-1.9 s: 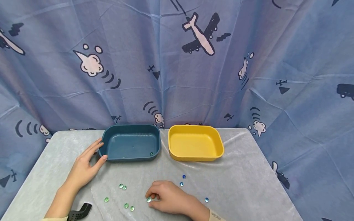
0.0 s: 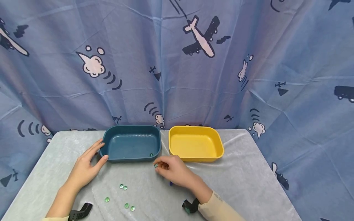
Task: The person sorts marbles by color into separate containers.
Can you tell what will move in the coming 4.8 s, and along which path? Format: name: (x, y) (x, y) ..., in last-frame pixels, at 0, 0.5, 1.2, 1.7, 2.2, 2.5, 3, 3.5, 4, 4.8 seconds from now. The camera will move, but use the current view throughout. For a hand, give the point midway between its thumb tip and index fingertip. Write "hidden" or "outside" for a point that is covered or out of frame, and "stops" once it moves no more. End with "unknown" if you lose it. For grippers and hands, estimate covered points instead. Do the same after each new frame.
green glass marble: (156, 165) (153, 154) (149, 141) (147, 139) (130, 141) stops
right hand: (161, 167) (158, 155) (153, 142) (151, 139) (152, 140) (150, 141) (146, 146) (138, 157) (132, 171) (129, 184)

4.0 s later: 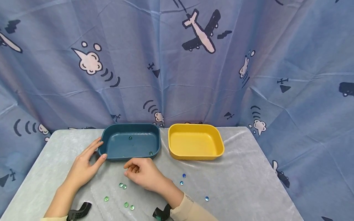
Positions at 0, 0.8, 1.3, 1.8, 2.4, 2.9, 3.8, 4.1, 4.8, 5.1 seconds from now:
green glass marble: (124, 187) (125, 186) (125, 185) (125, 186) (124, 183) (127, 172) (138, 142) (141, 138) (136, 146) (136, 146)
right hand: (131, 170) (129, 183) (129, 187) (131, 187) (128, 185) (131, 173) (143, 143) (147, 138) stops

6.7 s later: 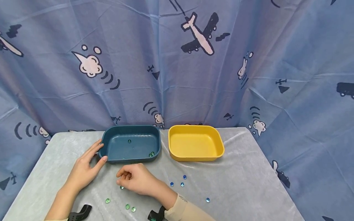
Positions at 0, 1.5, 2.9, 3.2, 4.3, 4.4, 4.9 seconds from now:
green glass marble: (122, 187) (121, 187) (121, 174) (125, 168) (145, 145) (145, 145) (109, 156)
right hand: (123, 181) (126, 189) (126, 175) (130, 169) (150, 146) stops

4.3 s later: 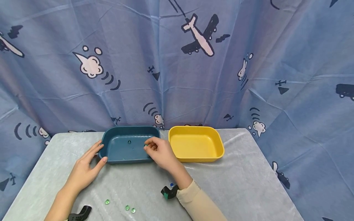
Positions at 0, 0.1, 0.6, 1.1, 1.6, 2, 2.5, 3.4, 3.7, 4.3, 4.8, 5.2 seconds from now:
green glass marble: (146, 145) (146, 145) (112, 156) stops
green glass marble: (133, 211) (133, 211) (133, 211) (133, 211) (133, 211) (133, 211) (133, 211) (133, 209) (134, 210) (134, 210) (134, 204) (138, 189)
right hand: (150, 147) (151, 146) (152, 145) (149, 147) (140, 157) (137, 173) (137, 199) (138, 210) (139, 210) (139, 211) (140, 206) (143, 191)

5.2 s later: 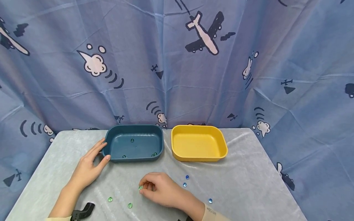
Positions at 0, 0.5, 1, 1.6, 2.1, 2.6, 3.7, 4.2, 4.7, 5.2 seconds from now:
green glass marble: (141, 188) (148, 161) (152, 147) (150, 140) (150, 137) (114, 153) stops
right hand: (146, 190) (153, 163) (157, 148) (156, 141) (155, 139) (155, 138) (140, 168) (135, 181) (131, 193) (130, 196)

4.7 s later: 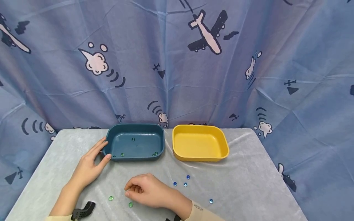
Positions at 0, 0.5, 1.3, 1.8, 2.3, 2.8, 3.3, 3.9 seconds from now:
right hand: (131, 193) (131, 195) (130, 198) (132, 204) (134, 208) (135, 208) (135, 206) (133, 202)

